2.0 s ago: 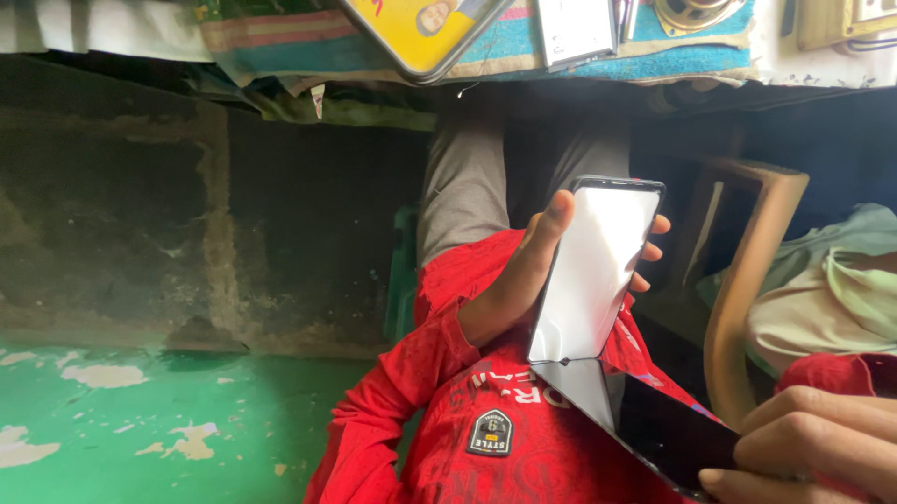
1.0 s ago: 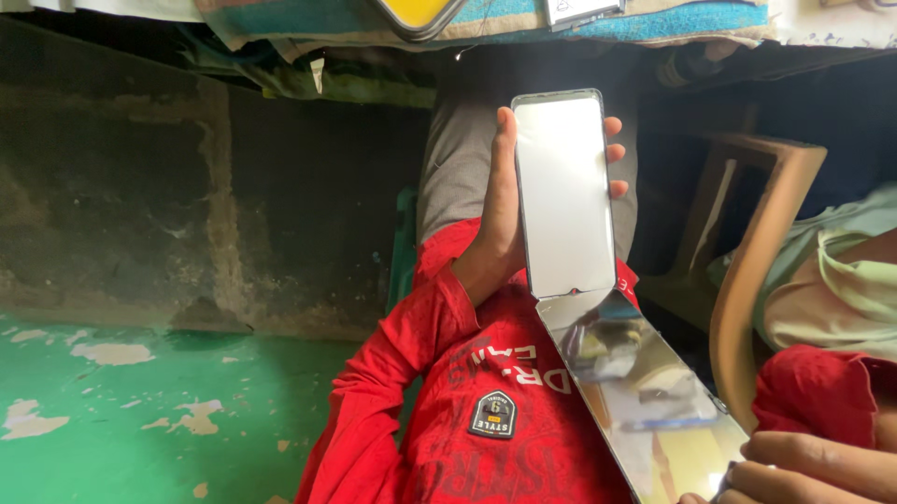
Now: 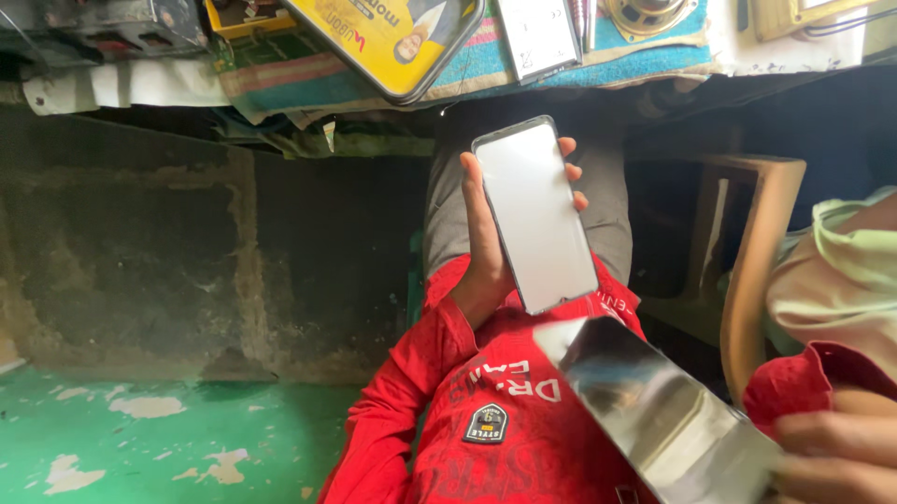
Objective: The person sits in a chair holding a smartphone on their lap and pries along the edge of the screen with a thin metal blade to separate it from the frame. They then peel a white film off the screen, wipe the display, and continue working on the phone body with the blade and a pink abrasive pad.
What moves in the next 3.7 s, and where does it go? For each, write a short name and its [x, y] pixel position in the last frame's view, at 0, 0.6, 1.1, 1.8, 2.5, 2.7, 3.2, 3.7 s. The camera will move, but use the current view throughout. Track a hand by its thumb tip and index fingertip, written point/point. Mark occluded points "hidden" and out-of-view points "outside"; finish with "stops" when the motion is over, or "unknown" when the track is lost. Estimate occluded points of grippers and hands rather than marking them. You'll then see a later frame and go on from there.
smartphone body with white backlight sheets: [534, 214] [523, 221] [507, 241] [522, 228] [554, 250] [557, 261] [533, 187] [532, 166]
dark glass screen panel: [659, 413] [757, 125] [608, 4] outside stops
left hand: [457, 154]/[547, 133] [449, 162]/[538, 137] [498, 208]/[514, 174] [446, 166]/[540, 157] [507, 189]/[583, 194] [515, 197]/[589, 208] [454, 118]/[562, 114] [450, 101]/[555, 76]
right hand: [703, 465]/[733, 457] [854, 168]/[864, 173] [617, 130]/[618, 138] [589, 97]/[583, 72] [562, 193]/[557, 178] [563, 205]/[567, 196] [567, 245]/[587, 232] [554, 289]/[541, 264]

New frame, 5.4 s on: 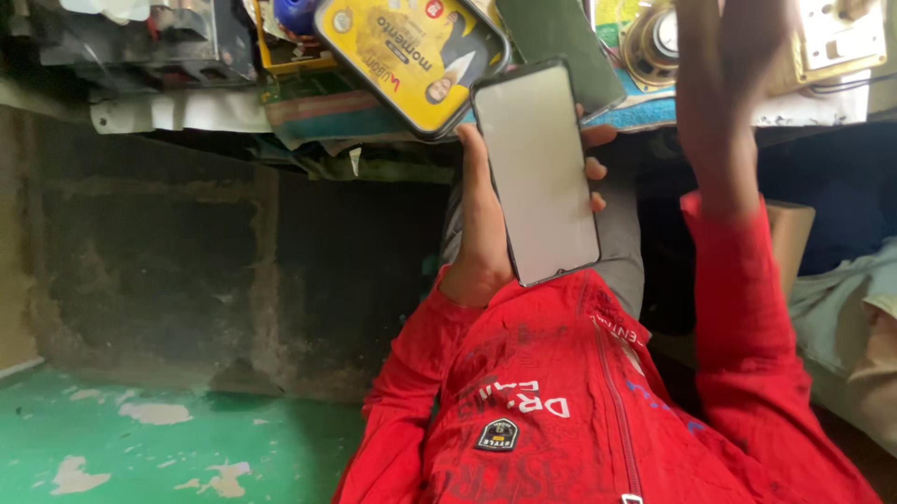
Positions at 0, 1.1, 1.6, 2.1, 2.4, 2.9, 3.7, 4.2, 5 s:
smartphone body with white backlight sheets: [535, 174] [586, 165] [591, 160] [547, 145] [502, 143] [502, 150] [522, 155] [512, 156] [530, 158]
thin metal scalpel: hidden [567, 299] [562, 298] [560, 294] [562, 285] [563, 293] [582, 285] [591, 286] [611, 273]
left hand: [452, 127]/[571, 116] [514, 149]/[628, 165] [542, 151]/[631, 173] [474, 117]/[592, 131] [408, 120]/[526, 82] [408, 140]/[518, 96] [438, 146]/[543, 95] [464, 158]/[531, 93] [536, 160]/[548, 106]
right hand: [697, 22]/[709, 1] [615, 347]/[569, 292] [603, 350]/[561, 293] [584, 329]/[562, 289] [574, 308]/[569, 281] [574, 311]/[568, 278] [565, 285]/[578, 261] [578, 272]/[583, 258] [572, 279]/[580, 276]

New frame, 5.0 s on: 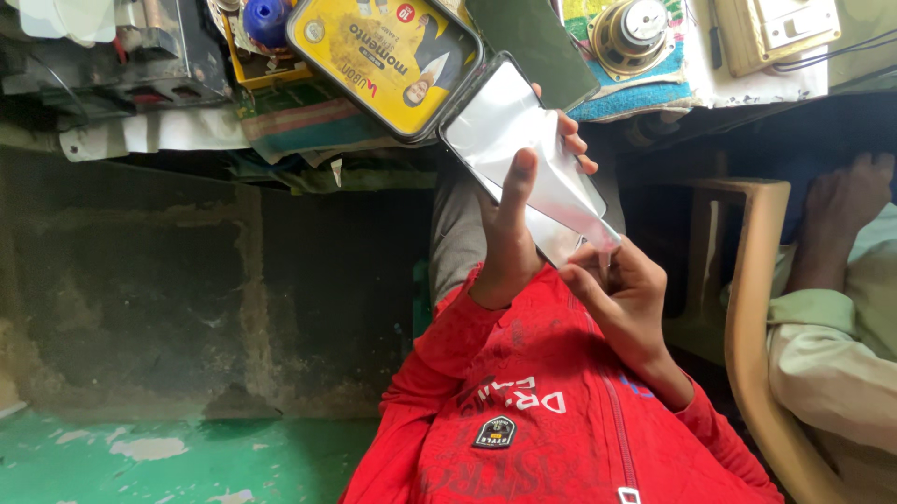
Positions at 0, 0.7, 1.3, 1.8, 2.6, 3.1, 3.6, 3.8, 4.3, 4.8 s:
smartphone body with white backlight sheets: [519, 154] [491, 146] [529, 161] [558, 214] [570, 261] [543, 243] [544, 239] [552, 235] [564, 267] [538, 229]
thin metal scalpel: [605, 260] [658, 268] [653, 256] [775, 67] outside [786, 187] [666, 173] [666, 177] [693, 179] [685, 235]
left hand: [525, 155]/[532, 101] [498, 131]/[507, 91] [530, 193]/[541, 133] [531, 195]/[591, 168] [517, 211]/[607, 217] [547, 217]/[569, 212] [552, 231]/[563, 220] [557, 233]/[565, 229] [534, 229]/[602, 248] [532, 216]/[571, 186]
right hand: [568, 269]/[575, 266] [601, 259]/[632, 256] [624, 207]/[633, 197] [733, 37]/[735, 24] outside [703, 182]/[713, 167] [608, 218]/[622, 167] [606, 219]/[617, 180] [696, 113]/[683, 113] [709, 189]/[649, 210]

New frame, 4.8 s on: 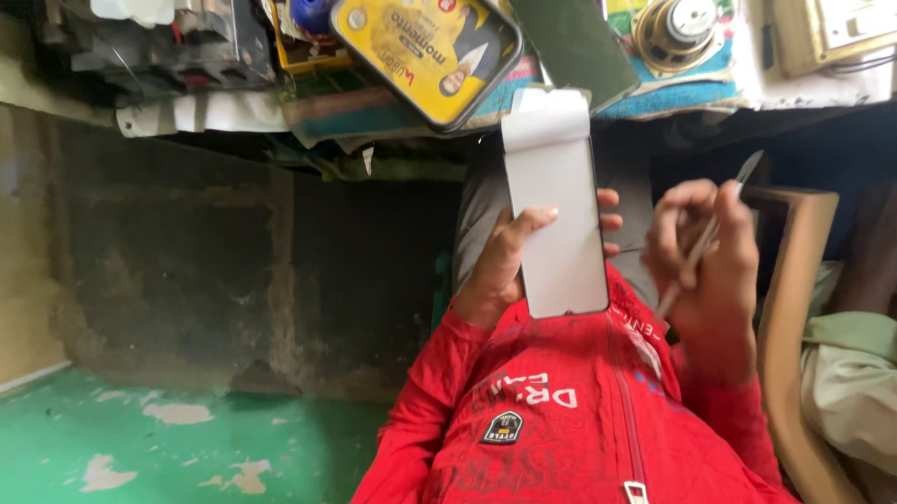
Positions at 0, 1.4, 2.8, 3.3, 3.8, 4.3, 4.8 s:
smartphone body with white backlight sheets: [556, 221] [559, 174] [524, 161] [541, 192] [593, 248] [608, 252] [614, 236]
thin metal scalpel: [708, 235] [610, 293] [588, 268] [671, 264] [748, 115] [673, 91] [685, 123]
left hand: [550, 208]/[593, 180] [567, 163]/[605, 137] [486, 131]/[550, 104] [482, 149]/[532, 133] [577, 207]/[627, 198] [607, 231]/[620, 218] [609, 230]/[620, 210]
right hand: [736, 190]/[671, 208] [659, 346]/[617, 279] [600, 293]/[594, 257] [649, 258]/[678, 236] [649, 137]/[714, 73] [661, 118]/[648, 135] [701, 113]/[646, 138]

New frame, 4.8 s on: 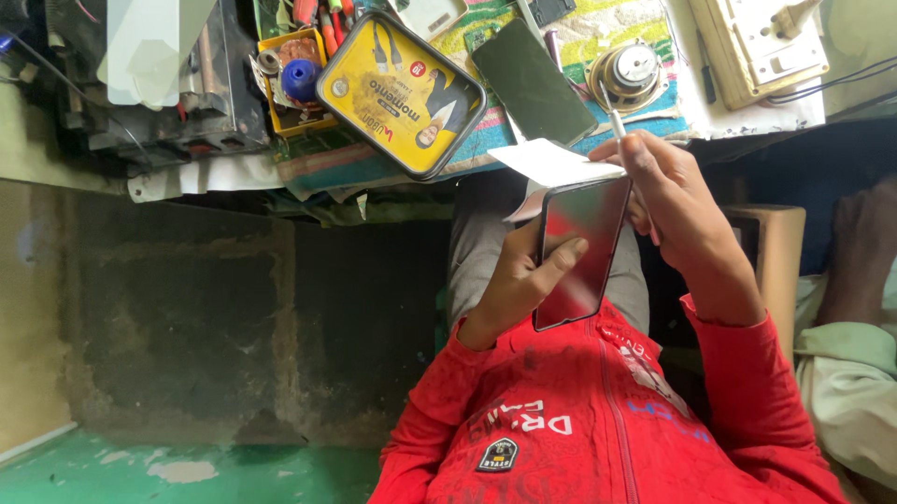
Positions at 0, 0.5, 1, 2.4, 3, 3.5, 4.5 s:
smartphone body with white backlight sheets: [580, 252] [553, 218] [534, 186] [566, 193] [551, 194] [518, 175] [519, 172]
thin metal scalpel: [624, 147] [661, 185] [585, 312] [571, 294] [570, 292] [558, 279] [575, 302]
left hand: [575, 246]/[583, 228] [547, 202]/[574, 163] [459, 136]/[559, 119] [523, 168]/[551, 192] [502, 176]/[567, 157] [464, 153]/[546, 131] [435, 142]/[543, 118]
right hand: [633, 138]/[595, 162] [663, 201]/[648, 180] [605, 343]/[596, 305] [605, 342]/[574, 294] [608, 347]/[566, 289] [586, 322]/[563, 282] [583, 324]/[585, 305]

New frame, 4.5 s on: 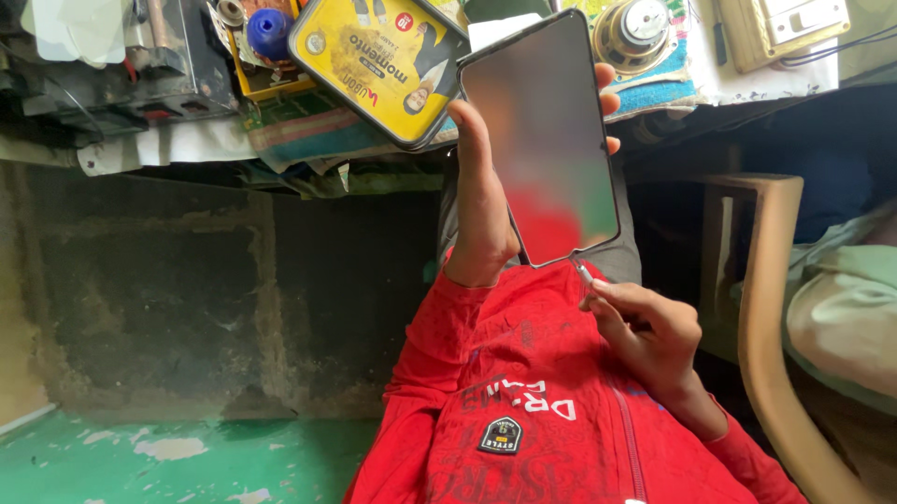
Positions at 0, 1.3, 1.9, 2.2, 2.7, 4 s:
smartphone body with white backlight sheets: [541, 140] [564, 159] [562, 154] [559, 169] [561, 172] [570, 170]
thin metal scalpel: [589, 280] [598, 282] [603, 276] [599, 283] [608, 264] [622, 257]
left hand: [445, 106]/[568, 76] [478, 124]/[601, 93] [468, 123]/[592, 91] [477, 133]/[598, 111] [522, 129]/[606, 127] [510, 144]/[599, 111]
right hand: [597, 303]/[600, 284] [597, 293]/[581, 283] [610, 278]/[585, 289] [604, 280]/[597, 280] [615, 269]/[608, 268] [635, 258]/[616, 270]

